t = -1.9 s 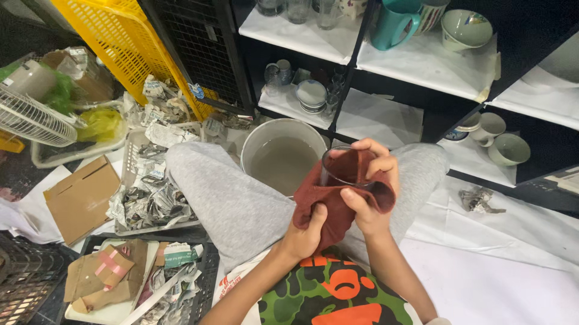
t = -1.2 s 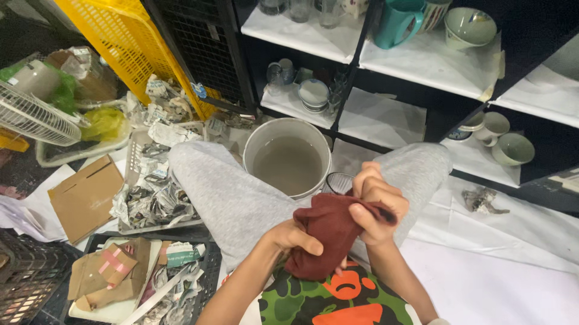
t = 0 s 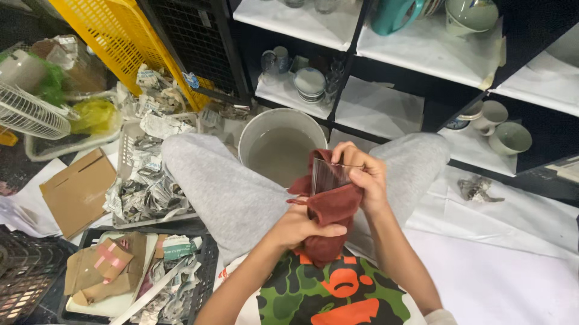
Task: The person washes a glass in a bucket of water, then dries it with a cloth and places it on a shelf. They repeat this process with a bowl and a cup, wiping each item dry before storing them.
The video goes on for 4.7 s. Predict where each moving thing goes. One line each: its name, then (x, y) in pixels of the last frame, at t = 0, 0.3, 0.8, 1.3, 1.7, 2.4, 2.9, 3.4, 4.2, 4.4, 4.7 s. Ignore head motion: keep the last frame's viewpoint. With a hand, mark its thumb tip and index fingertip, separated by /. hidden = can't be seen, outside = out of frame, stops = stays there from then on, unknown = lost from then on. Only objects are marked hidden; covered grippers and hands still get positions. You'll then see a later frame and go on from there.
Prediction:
clear ribbed drinking glass: (329, 199) (323, 191) (324, 197) (315, 217) (304, 218) (287, 189) (301, 188) (295, 186) (349, 193) (339, 207) (326, 216)
dark red cloth: (330, 209) (316, 190) (319, 197) (323, 220) (317, 199) (281, 168) (283, 173) (282, 172) (286, 173) (302, 197) (296, 212)
left hand: (338, 234)/(342, 210) (339, 218)/(326, 179) (338, 229)/(325, 178) (300, 201)/(324, 181) (314, 197)/(315, 175) (286, 167)/(276, 154) (305, 173)/(294, 161) (287, 168)/(282, 156) (301, 190)/(301, 185) (313, 244)/(315, 216) (304, 253)/(326, 225)
right hand: (353, 175)/(358, 182) (340, 181)/(348, 186) (342, 182)/(340, 190) (345, 175)/(338, 187) (330, 180)/(324, 175) (325, 206)/(326, 193) (304, 221)/(324, 185) (309, 220)/(336, 185) (359, 224)/(370, 182) (354, 237)/(362, 191) (345, 244)/(344, 201)

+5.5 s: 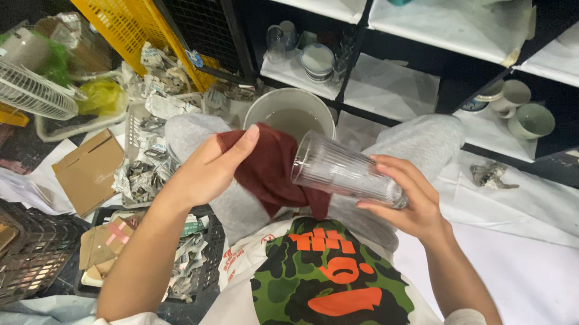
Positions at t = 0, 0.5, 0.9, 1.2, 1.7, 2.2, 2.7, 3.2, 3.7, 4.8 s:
clear ribbed drinking glass: (348, 173) (341, 201) (326, 263) (325, 258) (328, 233) (335, 209) (354, 206) (330, 194) (327, 208) (344, 186)
dark red cloth: (271, 172) (299, 199) (302, 256) (303, 253) (285, 216) (284, 195) (313, 221) (293, 193) (301, 209) (275, 189)
left hand: (254, 133)/(271, 149) (301, 229)/(325, 209) (289, 324)/(334, 278) outside/(332, 276) (286, 312)/(319, 242) (285, 270)/(325, 219) (270, 239)/(294, 230) (288, 174)/(281, 139) (307, 195)/(281, 150) (285, 178)/(287, 164)
right hand: (363, 207)/(380, 165) (355, 233)/(361, 185) (354, 287)/(345, 237) (356, 285)/(348, 231) (358, 233)/(339, 205) (360, 227)/(347, 187) (386, 224)/(365, 181) (345, 227)/(346, 181) (345, 234)/(341, 198) (355, 215)/(365, 180)

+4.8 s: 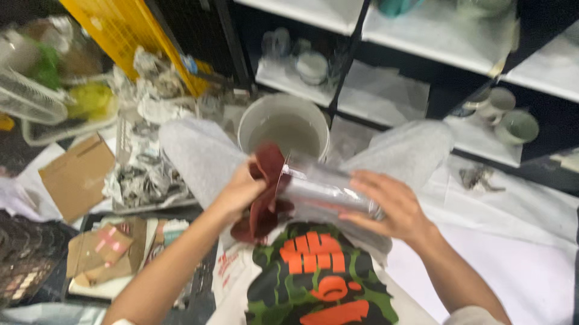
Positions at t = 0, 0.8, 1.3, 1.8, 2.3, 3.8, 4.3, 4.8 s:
clear ribbed drinking glass: (333, 190) (343, 236) (366, 201) (376, 202) (351, 192) (346, 235) (342, 261) (338, 262)
dark red cloth: (265, 194) (304, 238) (283, 204) (167, 211) (242, 201) (298, 239) (301, 264) (292, 260)
left hand: (275, 183)/(277, 169) outside/(326, 260) (280, 239)/(297, 233) (288, 230)/(305, 190) (278, 188)/(287, 169) (310, 297)/(326, 268) (302, 313)/(330, 280) (278, 313)/(319, 260)
right hand: (344, 218)/(352, 184) (372, 257)/(361, 207) (392, 228)/(389, 179) (420, 219)/(396, 171) (383, 220)/(373, 174) (377, 261)/(366, 209) (376, 286)/(363, 233) (370, 290)/(363, 247)

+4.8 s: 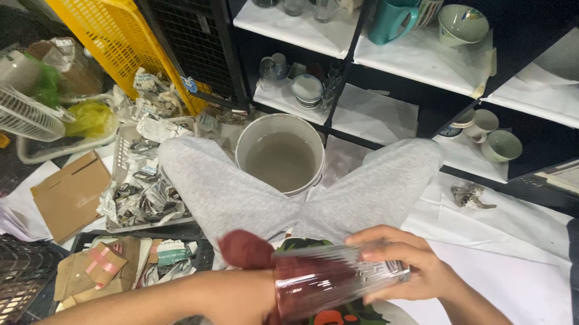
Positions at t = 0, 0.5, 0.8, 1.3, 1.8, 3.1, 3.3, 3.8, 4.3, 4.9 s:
clear ribbed drinking glass: (339, 277) (331, 260) (332, 250) (332, 209) (318, 182) outside outside outside outside outside
dark red cloth: (294, 275) (291, 278) (294, 261) (267, 218) (309, 198) (429, 194) (447, 204) (416, 220) (408, 233) (430, 205)
left hand: outside/(321, 275) (299, 300)/(335, 262) (293, 318)/(317, 274) (283, 229)/(294, 205) (325, 197)/(325, 176) (441, 215)/(437, 212) (461, 223)/(462, 218) (426, 231)/(425, 223) (417, 238)/(417, 229) (442, 219)/(454, 200)
right hand: (371, 306)/(364, 262) (367, 285)/(356, 249) (364, 269)/(346, 226) (353, 236)/(355, 199) (324, 214)/(341, 197) (511, 175)/(565, 169) (556, 139)/outside (578, 85)/outside (573, 81)/outside outside

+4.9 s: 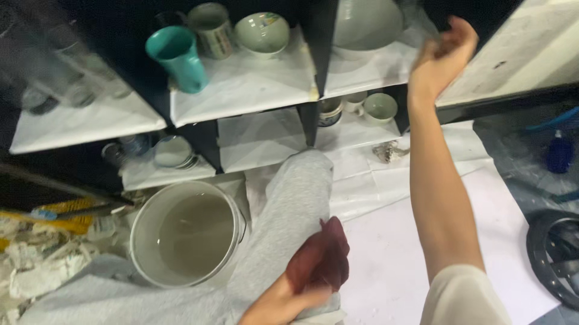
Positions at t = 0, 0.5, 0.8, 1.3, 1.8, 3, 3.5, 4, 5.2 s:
dark red cloth: (321, 260) outside outside outside outside (157, 311) (154, 319) (167, 309) (173, 286)
small white bowl with colorful pattern: (262, 34) (262, 34) (270, 39) (213, 117) (117, 202) (170, 272) (184, 274) (173, 288) (177, 273)
left hand: (335, 277)/(342, 237) outside outside outside outside (173, 283)/(169, 264) (194, 317)/(162, 277) (201, 293)/(155, 275) (157, 272)/(169, 256)
right hand: (424, 42)/(447, 24) (273, 52)/(260, 76) (278, 52)/(271, 57) (237, 132)/(239, 146) (149, 202)/(163, 204) (195, 249)/(186, 232) (212, 248)/(211, 251) (201, 252)/(202, 257) (184, 277)/(183, 279)

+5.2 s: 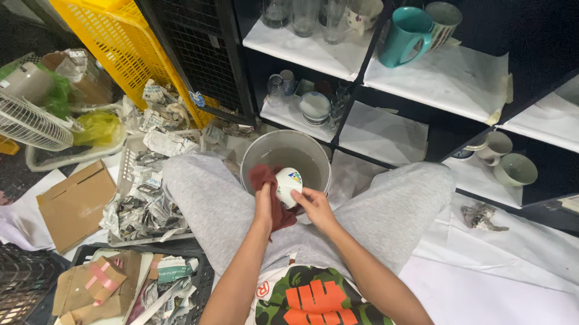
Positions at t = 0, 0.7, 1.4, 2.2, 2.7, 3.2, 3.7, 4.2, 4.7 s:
dark red cloth: (271, 197) (270, 201) (268, 200) (278, 205) (274, 211) (281, 211) (281, 211) (286, 212) (285, 206)
small white bowl with colorful pattern: (289, 187) (291, 183) (289, 184) (298, 211) (287, 200) (302, 210) (299, 202) (304, 211) (294, 198)
left hand: (270, 179)/(279, 175) (265, 179)/(288, 182) (266, 181)/(285, 181) (286, 195)/(293, 190) (277, 172)/(293, 187) (290, 188)/(296, 187) (283, 180)/(293, 182) (295, 186)/(301, 188) (271, 175)/(296, 180)
right hand: (294, 193)/(289, 195) (309, 187)/(299, 187) (309, 184)/(298, 187) (308, 195)/(302, 198) (306, 186)/(295, 191) (307, 185)/(299, 191) (312, 180)/(302, 197) (319, 175)/(312, 195) (306, 196)/(305, 194)

